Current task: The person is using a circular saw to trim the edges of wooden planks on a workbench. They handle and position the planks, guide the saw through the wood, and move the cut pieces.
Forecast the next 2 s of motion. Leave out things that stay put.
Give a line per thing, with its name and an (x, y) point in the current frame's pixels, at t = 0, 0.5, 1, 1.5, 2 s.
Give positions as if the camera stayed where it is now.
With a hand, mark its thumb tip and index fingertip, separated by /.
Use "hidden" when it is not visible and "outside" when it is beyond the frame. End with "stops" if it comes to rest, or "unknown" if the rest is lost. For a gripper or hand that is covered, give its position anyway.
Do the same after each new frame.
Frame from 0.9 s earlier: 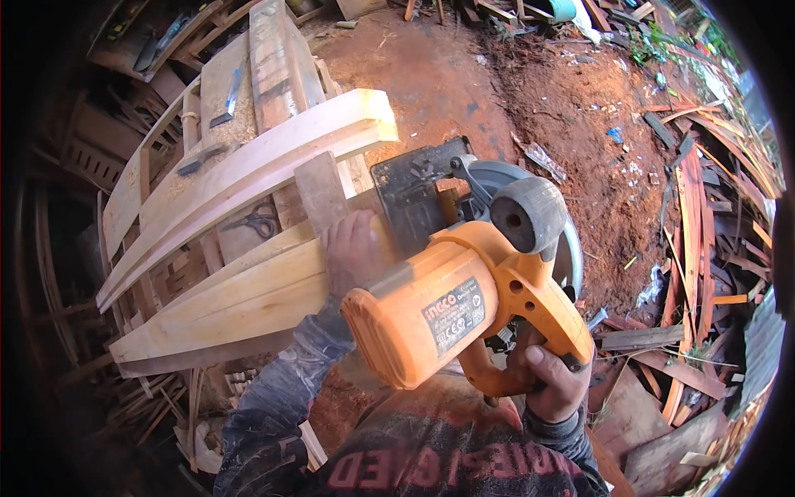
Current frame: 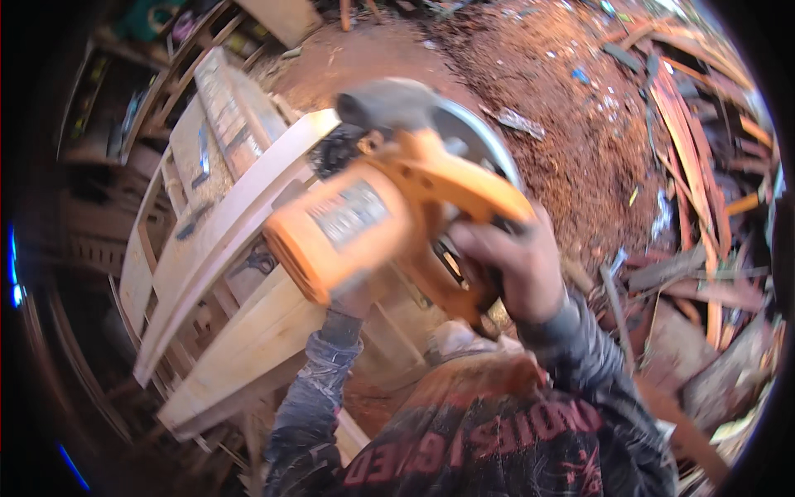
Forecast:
orange circular saw: (410, 205) (511, 140) (596, 343) (572, 364) (516, 369)
left hand: (349, 250)/(332, 229) (345, 225)/(331, 215) (341, 208)/(330, 202) (342, 209)/(327, 203) (367, 227)/(342, 206)
right hand: (464, 231)/(453, 217) (518, 179)/(513, 170) (596, 343)/(594, 348) (576, 380)/(575, 376) (559, 409)/(550, 375)

